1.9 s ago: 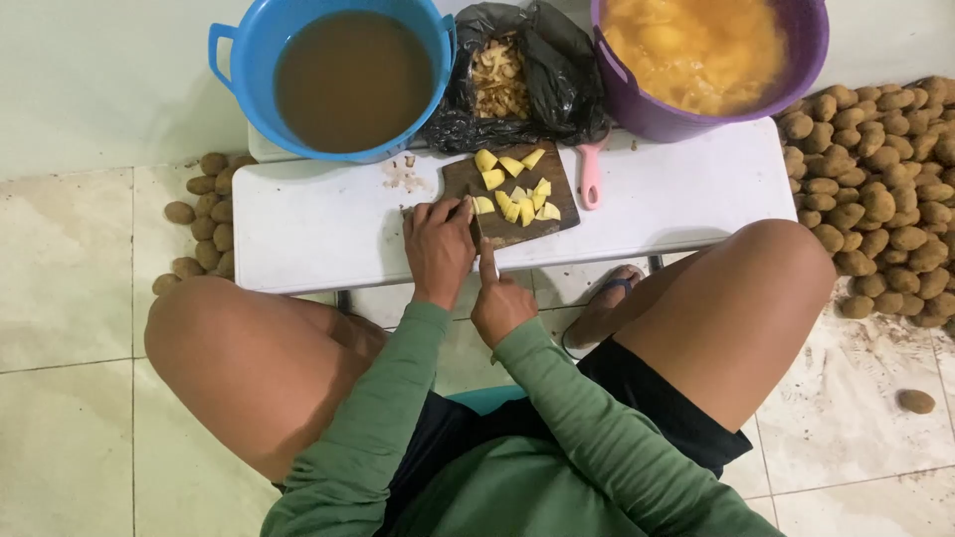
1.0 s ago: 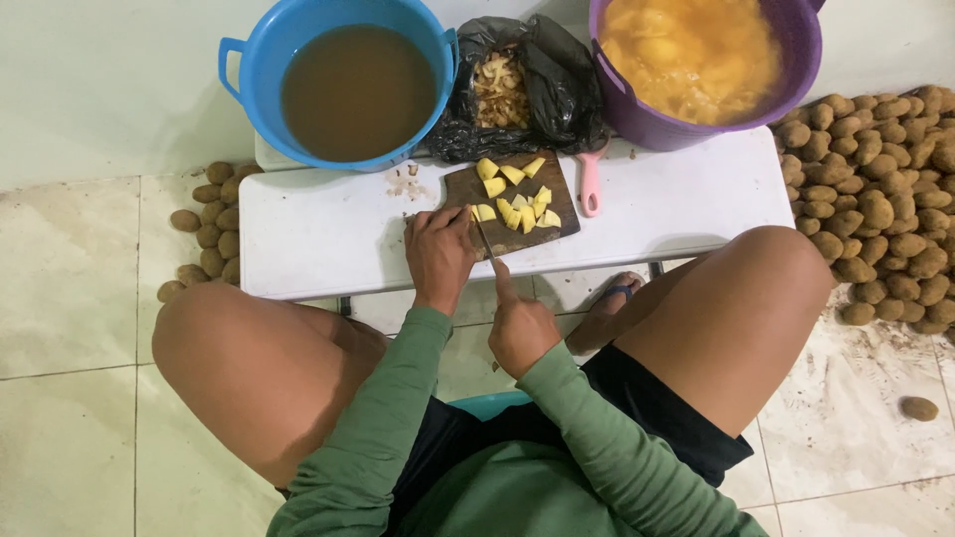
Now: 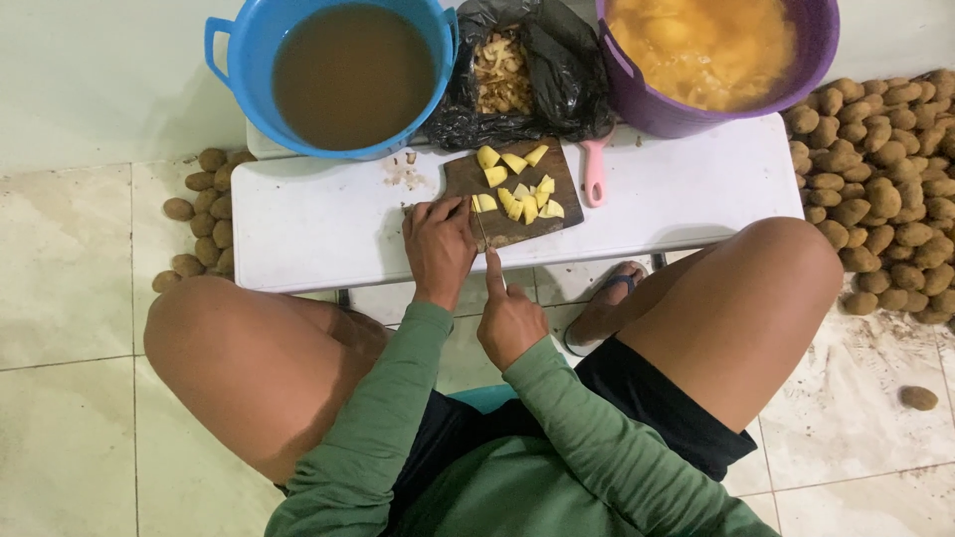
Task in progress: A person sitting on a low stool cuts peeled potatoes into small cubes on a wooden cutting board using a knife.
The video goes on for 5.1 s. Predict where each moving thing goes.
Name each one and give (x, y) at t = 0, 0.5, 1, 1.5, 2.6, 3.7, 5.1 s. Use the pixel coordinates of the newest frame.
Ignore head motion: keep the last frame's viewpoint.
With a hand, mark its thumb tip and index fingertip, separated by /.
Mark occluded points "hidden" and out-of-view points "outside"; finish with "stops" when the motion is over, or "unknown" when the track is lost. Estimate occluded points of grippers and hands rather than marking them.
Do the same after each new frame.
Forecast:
right hand: (495, 310)/(493, 252) (494, 310)/(494, 255) (489, 294)/(488, 239) (516, 317)/(510, 265) (512, 321)/(504, 267) (496, 311)/(492, 255) (505, 320)/(499, 263)

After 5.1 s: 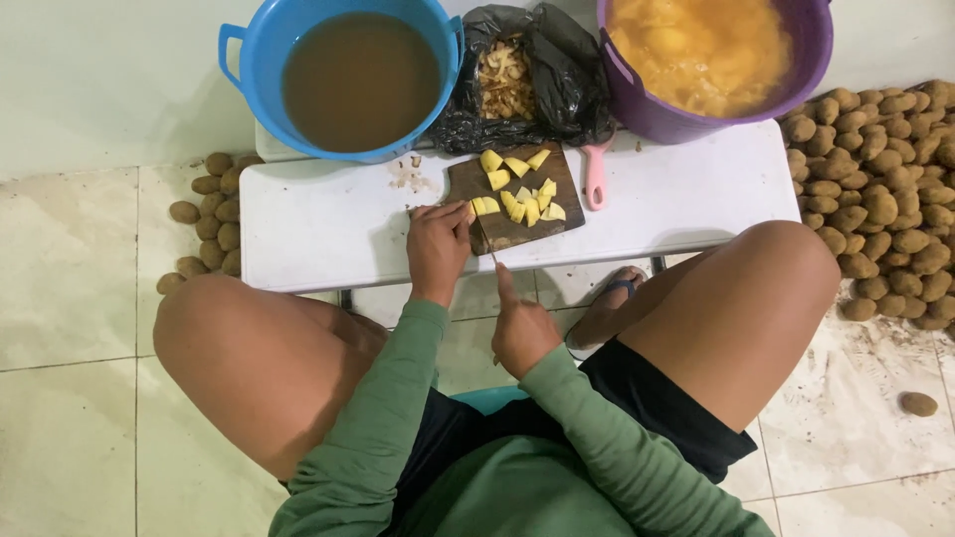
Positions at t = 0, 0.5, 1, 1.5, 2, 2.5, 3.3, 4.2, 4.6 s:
kitchen knife: (491, 251) (488, 244) (486, 241) (508, 237) (487, 236) (482, 232) (498, 252) (486, 238) (483, 231)
right hand: (508, 319)/(502, 263) (498, 309)/(497, 258) (495, 297)/(493, 247) (514, 295)/(517, 246) (501, 295)/(493, 246) (497, 292)/(492, 242) (514, 303)/(508, 256) (502, 293)/(495, 248) (499, 294)/(493, 247)

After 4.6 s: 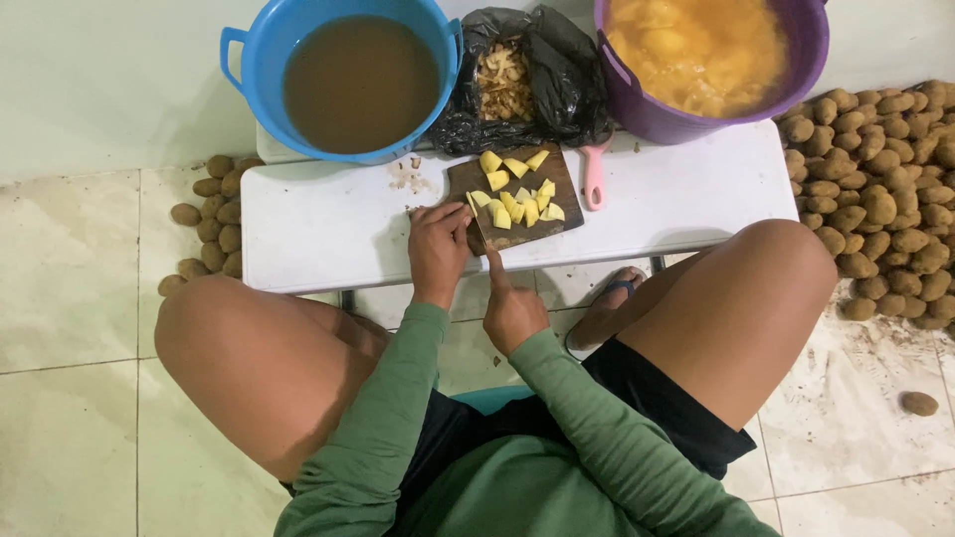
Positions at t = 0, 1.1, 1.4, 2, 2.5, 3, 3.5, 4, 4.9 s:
kitchen knife: (482, 233) (486, 240) (483, 229) (496, 247) (486, 232) (491, 233) (497, 234) (486, 236) (489, 238)
left hand: (466, 214)/(466, 205) (464, 217)/(465, 208) (467, 213)/(467, 204) (466, 217)/(466, 208) (469, 219)/(469, 215) (456, 220)/(450, 215) (467, 219)/(456, 214) (467, 218)/(469, 215) (466, 216)/(469, 217)

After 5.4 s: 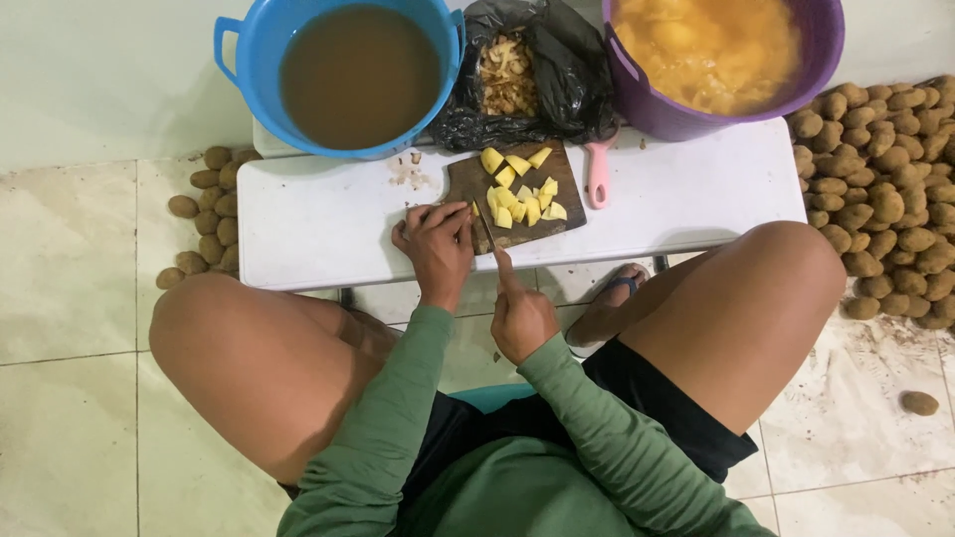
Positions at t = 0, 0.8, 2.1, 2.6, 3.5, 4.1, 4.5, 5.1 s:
kitchen knife: (491, 239) (494, 254) (498, 254) (488, 243) (487, 240) (518, 261) (518, 278) (521, 252)
peeled potato chunk: (491, 160) (491, 160) (491, 160) (491, 160) (491, 160) (491, 160) (494, 160) (475, 174)
left hand: (466, 214)/(469, 212) (470, 216)/(472, 216) (470, 213)/(470, 213) (466, 213)/(468, 213) (452, 221)/(448, 205) (501, 234)/(507, 229) (480, 193)/(500, 175) (476, 179)/(474, 167)
right hand: (505, 297)/(500, 248) (516, 316)/(507, 268) (517, 311)/(508, 262) (505, 301)/(496, 254) (503, 299)/(497, 251) (524, 288)/(525, 246) (523, 300)/(520, 263) (538, 290)/(535, 253)

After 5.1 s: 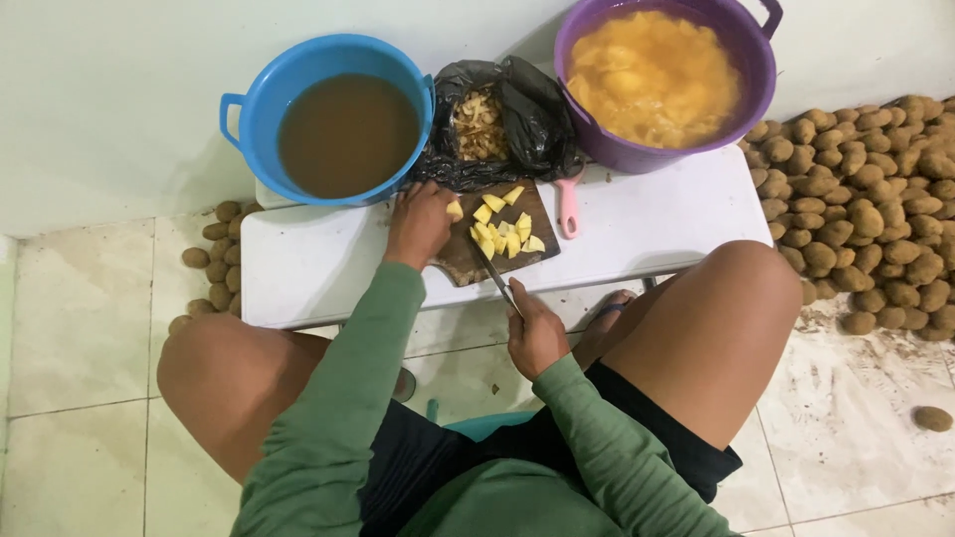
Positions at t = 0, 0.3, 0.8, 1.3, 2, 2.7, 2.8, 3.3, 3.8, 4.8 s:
kitchen knife: (497, 279) (489, 275) (482, 274) (476, 264) (475, 265) (469, 259) (471, 259) (481, 279) (472, 268) (477, 277)
peeled potato chunk: (454, 210) (459, 247) stops
left hand: (456, 215)/(453, 204) (450, 244)/(450, 233) (456, 256)/(451, 239) (453, 244)/(453, 233) stops
right hand: (515, 314)/(511, 279) (506, 316)/(503, 275) (503, 320)/(496, 279) (496, 316)/(489, 271) (493, 316)/(488, 273) (486, 311)/(482, 267) (487, 316)/(481, 269) (503, 332)/(498, 288) (493, 318)/(485, 276) (499, 328)/(490, 284)

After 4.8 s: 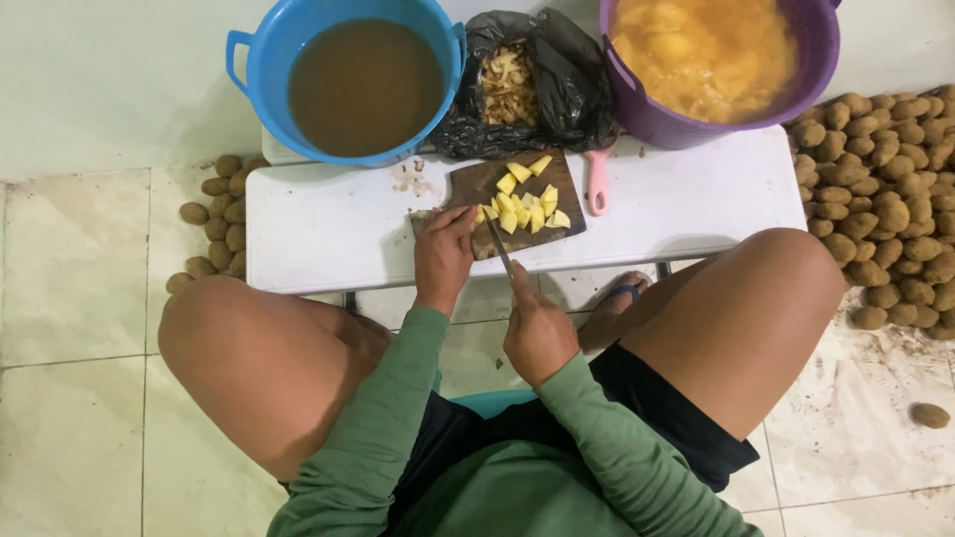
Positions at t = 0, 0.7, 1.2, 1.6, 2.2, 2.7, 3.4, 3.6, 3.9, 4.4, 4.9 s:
kitchen knife: (503, 254) (490, 240) (501, 254) (495, 250) (488, 244) (498, 260) (490, 249) (494, 257) (491, 252) (482, 240) (498, 260)
right hand: (523, 309)/(516, 261) (505, 293)/(501, 247) (524, 315)/(517, 267) (515, 306)/(508, 261) (501, 300)/(499, 252) (519, 318)/(512, 270) (509, 304)/(500, 259) (515, 314)/(506, 268) (513, 312)/(505, 266) (499, 299)/(494, 254) (521, 318)/(515, 271)

